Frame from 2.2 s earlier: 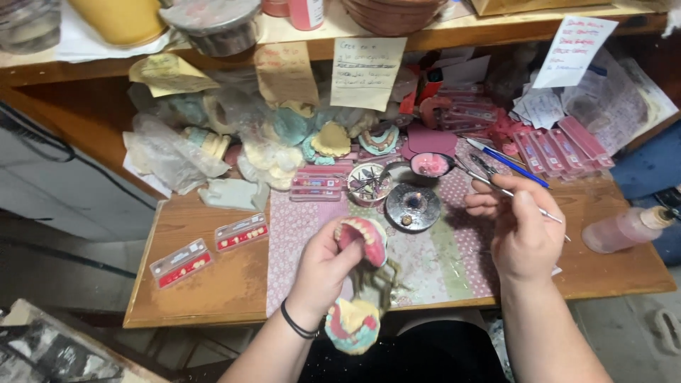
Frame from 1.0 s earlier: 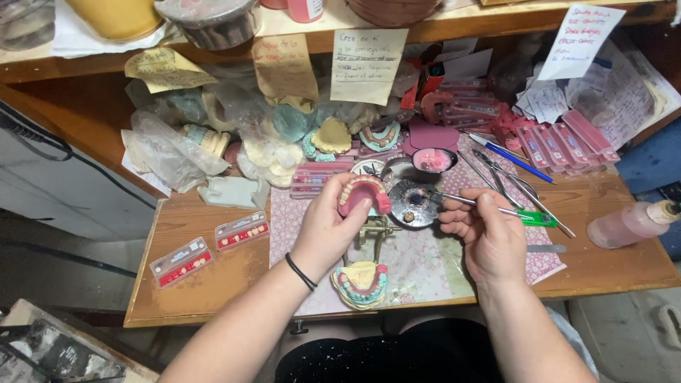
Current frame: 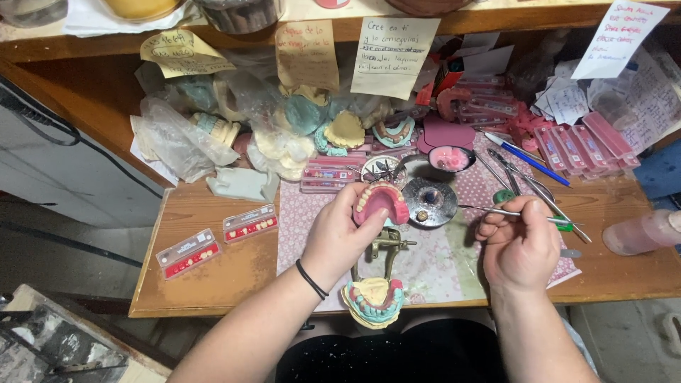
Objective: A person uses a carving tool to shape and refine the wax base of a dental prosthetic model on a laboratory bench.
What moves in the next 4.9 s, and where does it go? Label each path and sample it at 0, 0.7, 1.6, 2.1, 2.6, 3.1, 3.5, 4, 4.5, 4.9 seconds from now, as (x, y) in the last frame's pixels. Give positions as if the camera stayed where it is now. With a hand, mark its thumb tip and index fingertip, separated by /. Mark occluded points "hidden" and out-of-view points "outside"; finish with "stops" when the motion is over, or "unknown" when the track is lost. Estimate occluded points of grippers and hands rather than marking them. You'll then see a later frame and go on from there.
metal wax carving tool: (513, 214) (483, 238) (477, 248) (480, 245) (475, 240) (474, 246) (473, 258) stops
articulator with pink wax denture and plaster casts: (381, 232) (382, 249) stops
left hand: (384, 212)/(368, 189) (392, 226)/(395, 204) (403, 237)/(399, 208) stops
right hand: (535, 203)/(511, 209) (469, 231)/(467, 232) (472, 244)/(461, 241) (470, 238)/(459, 239) (467, 231)/(454, 235) (463, 237)/(450, 239) (457, 248)/(446, 245) (458, 251)/(447, 249) (473, 251)/(458, 248) (466, 252)/(455, 249)

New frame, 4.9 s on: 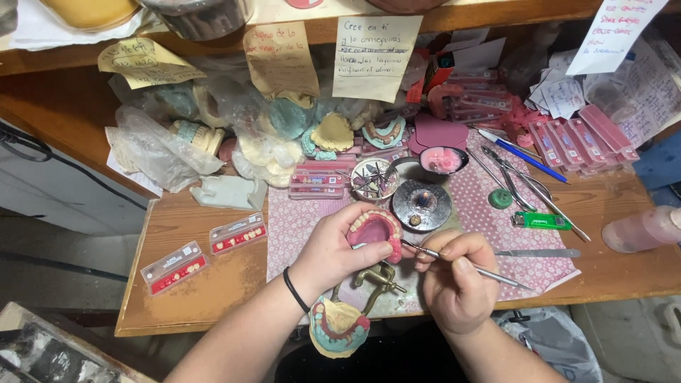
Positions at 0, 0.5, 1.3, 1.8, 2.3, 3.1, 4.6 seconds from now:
metal wax carving tool: (466, 265) (463, 263) (465, 266) (468, 259) (460, 266) (436, 306) (439, 290)
left hand: (391, 247)/(389, 218) (392, 245)/(388, 219) (392, 246)/(389, 220) (391, 244)/(386, 214) (392, 244)/(387, 216) (392, 242)/(389, 218) (383, 236)/(382, 218)
right hand: (458, 261)/(447, 258) (455, 258)/(442, 256) (457, 261)/(442, 258) (460, 252)/(447, 253) (452, 258)/(439, 261) (417, 287)/(409, 278) (421, 271)/(409, 263)

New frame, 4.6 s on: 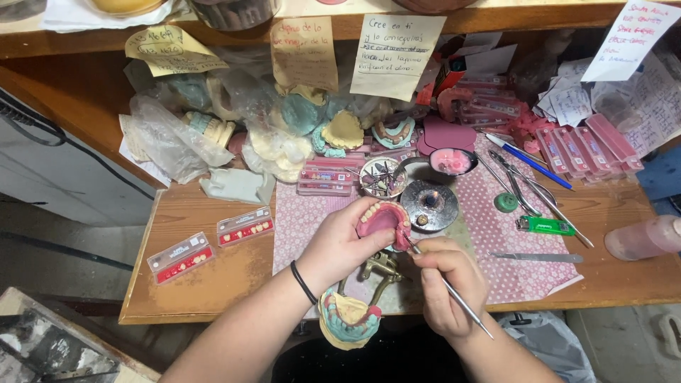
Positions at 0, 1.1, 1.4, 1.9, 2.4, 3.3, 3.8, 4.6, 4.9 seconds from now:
metal wax carving tool: (448, 287) (424, 244) (413, 241) (478, 256) (599, 188) (447, 259) (423, 242) (413, 244) (412, 245)
articulator with pink wax denture and plaster casts: (376, 253) (373, 243) (370, 243) (368, 237) (374, 237) (374, 241) stops
left hand: (393, 233)/(392, 216) (384, 229)/(374, 199) (377, 226)/(367, 198) (370, 216)/(355, 188) (381, 217)/(369, 188) (379, 224)/(367, 197) (384, 225)/(362, 200) (375, 224)/(360, 197) (376, 226)/(360, 196)
right hand: (431, 269)/(419, 261) (388, 227)/(412, 243) (384, 221)/(403, 248) (431, 224)/(467, 244) (567, 154)/(610, 159) (401, 237)/(425, 227) (386, 220)/(399, 225) (385, 215)/(394, 222) (387, 215)/(392, 221)

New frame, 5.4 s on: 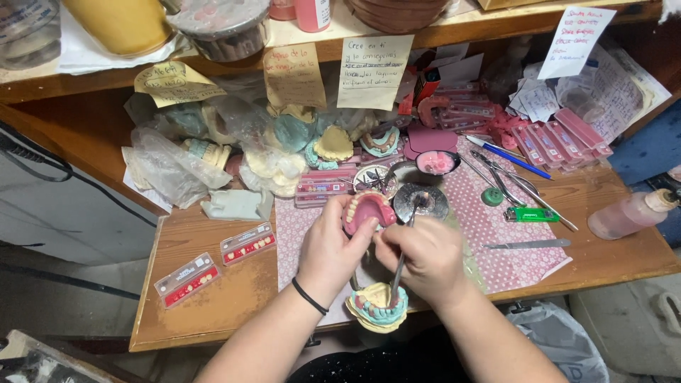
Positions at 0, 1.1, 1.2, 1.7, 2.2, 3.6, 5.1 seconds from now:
metal wax carving tool: (403, 253) (479, 145) (494, 144) (447, 255) (423, 252) (430, 259) (423, 256)
left hand: (372, 223)/(352, 203) (372, 220)/(353, 202) (373, 221)/(353, 201) (378, 227)/(366, 199) stops
right hand: (380, 234)/(387, 242) (436, 153)/(444, 150) (444, 147)/(450, 140) (398, 225)/(404, 208) (390, 218)/(396, 208) (399, 226)/(400, 214) (394, 223)/(396, 216)

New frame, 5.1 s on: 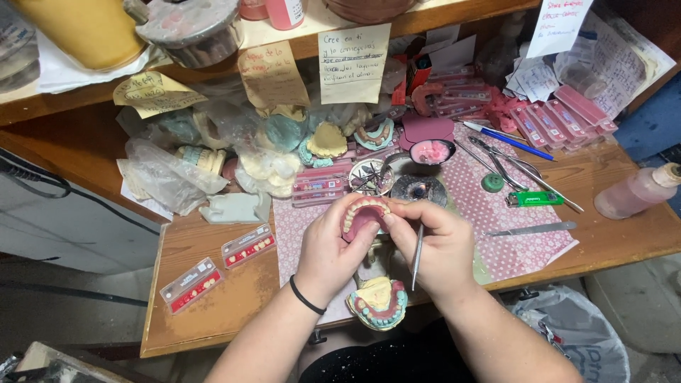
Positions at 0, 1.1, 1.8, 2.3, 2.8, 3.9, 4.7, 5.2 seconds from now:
metal wax carving tool: (418, 249) (437, 280) (454, 287) (463, 290) (470, 299) (462, 288) (461, 284) (438, 299)
articulator with pink wax denture and plaster casts: (372, 245) (367, 237) (382, 273) (382, 278) (380, 277) (378, 271) (378, 275) (352, 277)
left hand: (375, 225)/(361, 195) (383, 231)/(360, 185) (391, 247)/(394, 224) (387, 259)/(389, 226) (379, 254)/(382, 227) (372, 245)/(382, 224) (371, 242)/(378, 225) (378, 249)/(354, 217)
right hand: (387, 218)/(389, 211) (408, 341)/(429, 283) (406, 332)/(448, 289) (411, 329)/(453, 293) (410, 322)/(458, 308) (411, 316)/(457, 296) (409, 321)/(455, 291) (372, 338)/(431, 310)

